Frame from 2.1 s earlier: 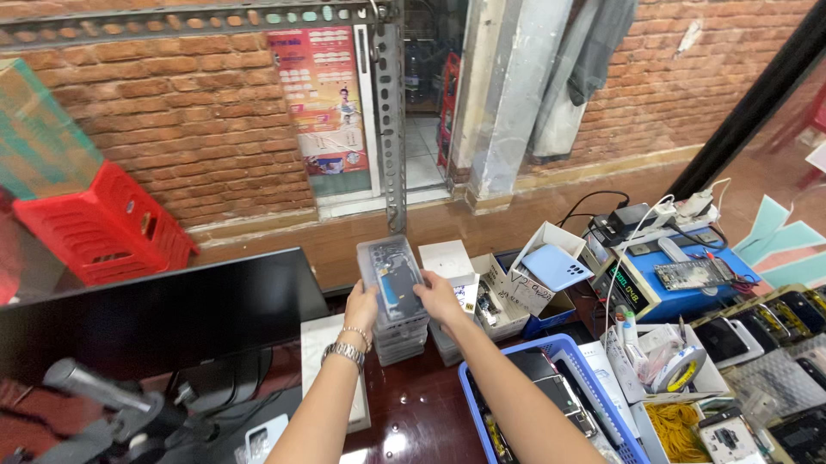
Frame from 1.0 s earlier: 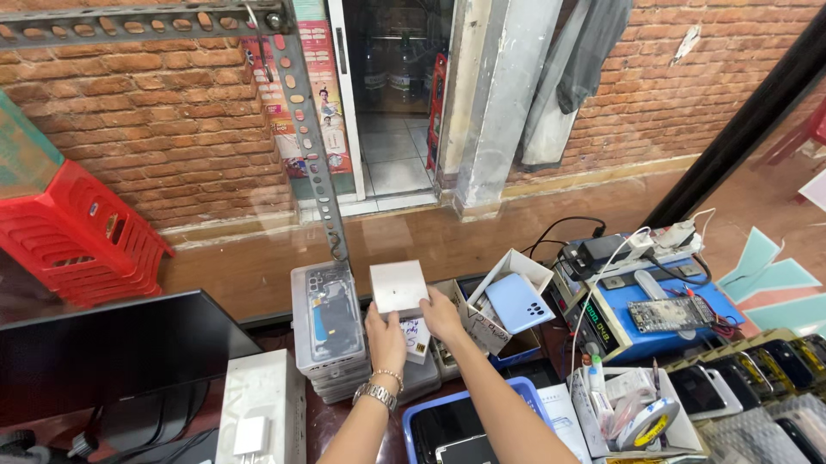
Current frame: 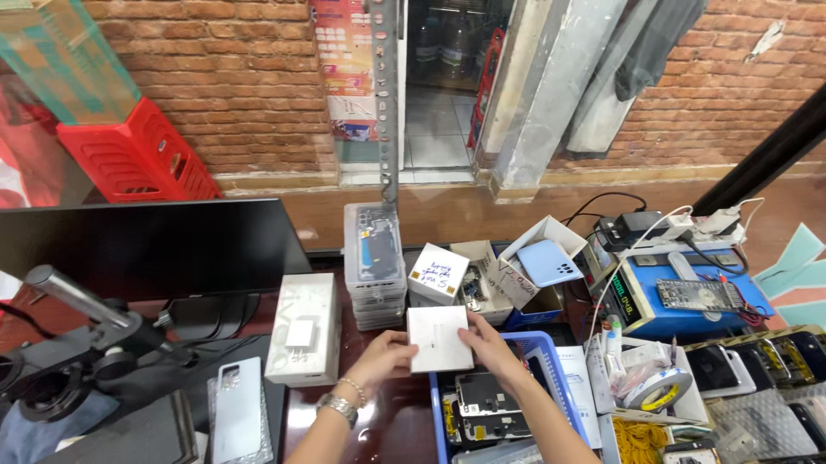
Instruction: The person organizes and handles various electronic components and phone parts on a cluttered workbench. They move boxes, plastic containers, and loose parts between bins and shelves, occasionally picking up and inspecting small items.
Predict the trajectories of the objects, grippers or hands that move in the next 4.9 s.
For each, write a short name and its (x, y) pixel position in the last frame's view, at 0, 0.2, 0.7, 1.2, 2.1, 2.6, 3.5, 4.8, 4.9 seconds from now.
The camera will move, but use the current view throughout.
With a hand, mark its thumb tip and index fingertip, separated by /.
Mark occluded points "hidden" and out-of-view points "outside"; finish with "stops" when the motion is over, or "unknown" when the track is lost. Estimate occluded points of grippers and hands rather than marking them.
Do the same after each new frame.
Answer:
plain white square earbuds box: (439, 338) (399, 337) (292, 292) (298, 305) (292, 337) stops
white box with blue handwriting: (438, 272) (438, 272) (438, 272) (438, 272) (430, 276) (469, 290) (384, 401) (296, 301) (290, 307)
white USB charger: (301, 334) (301, 334) (293, 347) (292, 353) (289, 365) stops
left hand: (416, 346)/(410, 339) (369, 343)/(371, 330) (315, 348)/(286, 324) (325, 344)/(297, 320) (426, 322)/(403, 294) (402, 338)/(411, 342) (340, 366)/(366, 367) (287, 318)/(272, 295) (328, 321)/(323, 301)
right hand: (455, 331)/(460, 310) (426, 351)/(434, 308) (322, 306)/(341, 269) (327, 314)/(345, 297) (445, 280)/(462, 273) (479, 304)/(489, 287) (401, 382)/(397, 369) (334, 305)/(349, 302) (357, 315)/(355, 322)

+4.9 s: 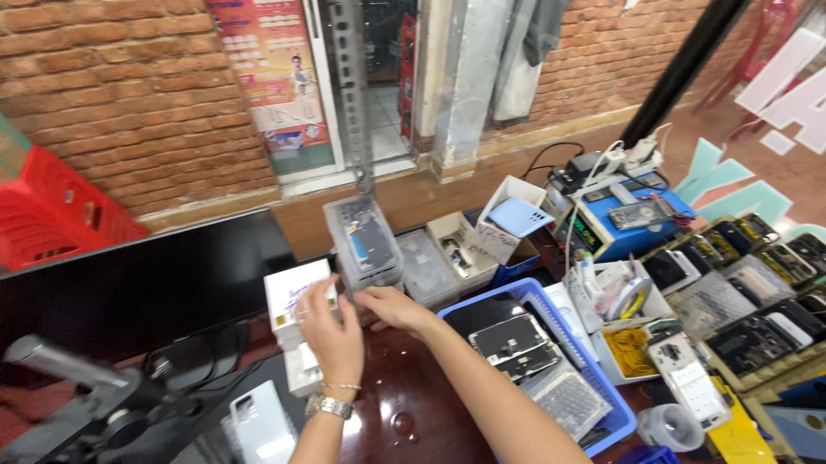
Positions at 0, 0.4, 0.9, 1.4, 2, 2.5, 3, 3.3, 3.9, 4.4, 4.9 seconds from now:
bunch of phone back covers, light blue on top: (519, 217) (519, 217) (522, 214) (515, 229) (493, 300) (523, 320) (553, 311) (541, 316) stops
open white cardboard box marked V2: (510, 215) (510, 215) (510, 215) (510, 215) (510, 215) (510, 215) (510, 215) (510, 215) (505, 216) (526, 229) (522, 225)
left hand: (344, 300)/(334, 282) (461, 266)/(461, 261) (500, 233)/(498, 232) (511, 237)/(514, 239) (461, 304)/(473, 305) (524, 325)/(505, 317) (514, 309)/(513, 311) (502, 302)/(502, 303) (479, 260)/(475, 256) (525, 253)/(474, 250) (496, 233)/(473, 241)
right hand: (360, 295)/(357, 304) (505, 255)/(505, 260) (533, 225)/(536, 216) (532, 264)/(536, 247) (527, 315)/(524, 305) (532, 350)/(540, 327) (565, 332)/(567, 312) (556, 333)/(553, 318) (508, 233)/(521, 236) (535, 263)/(528, 253) (536, 230)/(531, 230)

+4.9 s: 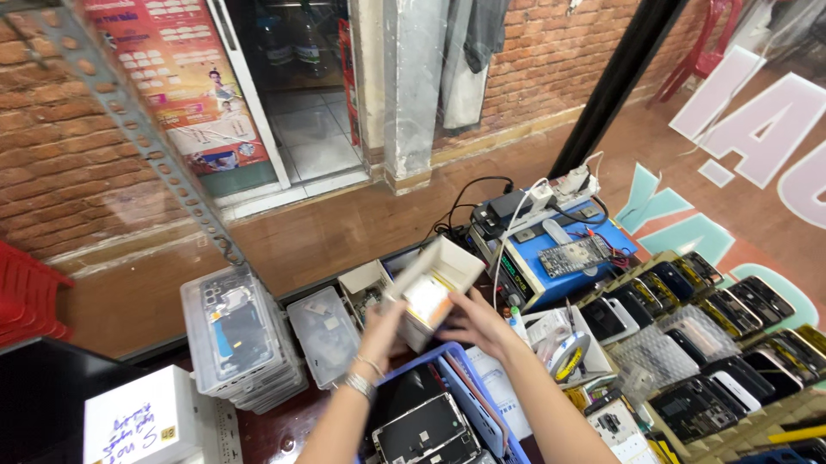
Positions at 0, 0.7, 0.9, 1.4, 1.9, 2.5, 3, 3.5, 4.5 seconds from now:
open white cardboard box marked V2: (432, 290) (407, 248) stops
frosted plastic case: (325, 334) (325, 334) (325, 334) (323, 332) (320, 294) (370, 292) (360, 296) (349, 266) (331, 317)
clear plastic case with small dark parts: hidden hidden hidden hidden (295, 327) (327, 334) (324, 326) (308, 292) (344, 361)
left hand: (407, 296)/(389, 299) (361, 249)/(349, 256) (326, 292)/(325, 287) (321, 369)/(323, 367) (326, 339)/(317, 336) (324, 370)/(327, 373) (327, 350)/(326, 355) (298, 319)/(303, 316) (318, 352)/(326, 350)
right hand: (453, 291)/(454, 283) (429, 258)/(444, 253) (404, 295)/(401, 302) (356, 341)/(358, 340) (362, 314)/(361, 311) (414, 308)/(404, 317) (404, 312)/(390, 322) (394, 295)/(376, 301) (363, 327)/(362, 313)

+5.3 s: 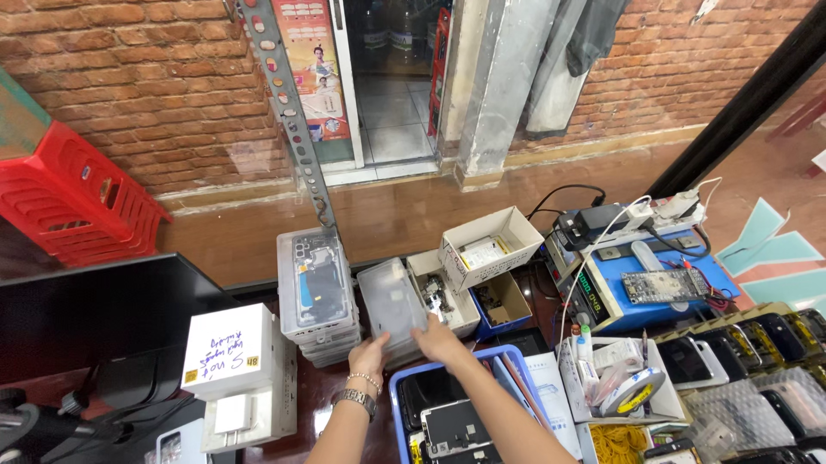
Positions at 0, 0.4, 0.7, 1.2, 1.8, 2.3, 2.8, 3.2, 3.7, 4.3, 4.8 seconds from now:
plain white square earbuds box: (232, 393) (232, 393) (232, 393) (232, 393) (232, 393) (242, 380) (244, 396) (368, 423) (434, 334) (395, 295) (396, 298)
white box with blue handwriting: (226, 347) (226, 347) (226, 347) (226, 347) (226, 347) (238, 332) (234, 348) (367, 373) (431, 294) (386, 264) (385, 267)
short stack of clear plastic cases: (403, 358) (401, 354) (399, 352) (396, 341) stops
left hand: (388, 334)/(384, 334) (386, 324)/(390, 332) (386, 324)/(384, 331) (383, 321)/(390, 325) (366, 351)/(364, 354) (207, 339)/(198, 342) (225, 358)/(231, 354) (360, 384)/(344, 398) (414, 311)/(412, 306) (389, 310)/(368, 303) (388, 346)/(388, 344)
right hand: (410, 328)/(427, 314) (417, 334)/(427, 329) (414, 354)/(424, 356) (413, 354)/(420, 353) (380, 352)/(384, 355) (288, 330)/(294, 328) (304, 333)/(301, 334) (427, 355)/(413, 357) (463, 295)/(454, 298) (409, 274)/(409, 282) (415, 329)/(420, 335)

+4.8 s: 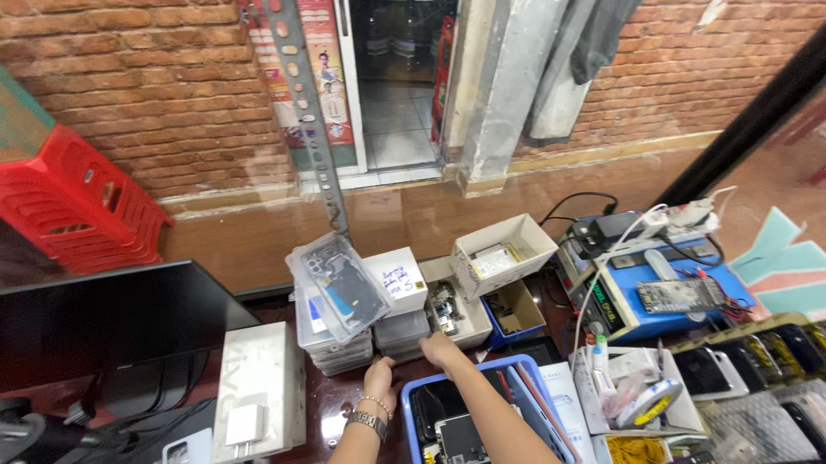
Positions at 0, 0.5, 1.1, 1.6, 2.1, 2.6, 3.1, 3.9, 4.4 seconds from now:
white USB charger: (244, 424) (244, 424) (244, 424) (244, 424) outside outside outside outside (247, 352)
white Vivo phone box lid: (256, 389) (256, 389) (256, 389) (256, 389) (256, 389) (272, 371) (312, 407) (265, 383) (270, 402)
left hand: (394, 358)/(393, 356) (391, 358)/(394, 357) (322, 322)/(309, 308) (249, 354)/(246, 347) (270, 395)/(234, 372) (249, 377)/(250, 374) (319, 448)/(316, 434) (270, 422)/(259, 399) (261, 387)/(239, 372)
right hand: (421, 341)/(426, 346) (410, 345)/(426, 345) (369, 304)/(382, 286) (327, 346)/(324, 342) (304, 393)/(303, 384) (309, 389)/(318, 371) (362, 404)/(365, 397) (248, 432)/(283, 376) (325, 318)/(343, 279)

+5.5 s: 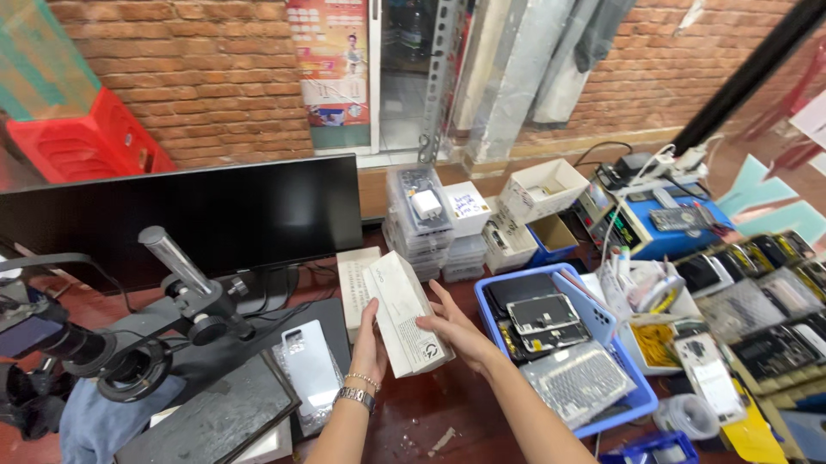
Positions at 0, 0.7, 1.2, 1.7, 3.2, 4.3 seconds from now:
white Vivo phone box lid: (408, 313) (460, 324) (426, 356) (423, 350) (372, 287) (364, 287)
white phone box tray with small parts: (382, 322) (384, 363) (389, 369) hidden hidden hidden
blue plastic basket of phone screens: (563, 348) (563, 348) (563, 348) (563, 348) (563, 348) (538, 361)
left hand: (372, 301)/(389, 297) (343, 352)/(378, 354) (381, 344)/(405, 338) (393, 332)/(414, 327) (356, 294)/(362, 299) (474, 359)/(466, 348)
right hand: (419, 321)/(435, 284) (484, 326)/(472, 309) (438, 376)/(453, 322) (428, 379)/(441, 325) (391, 299)/(391, 293) (591, 351)/(597, 348)

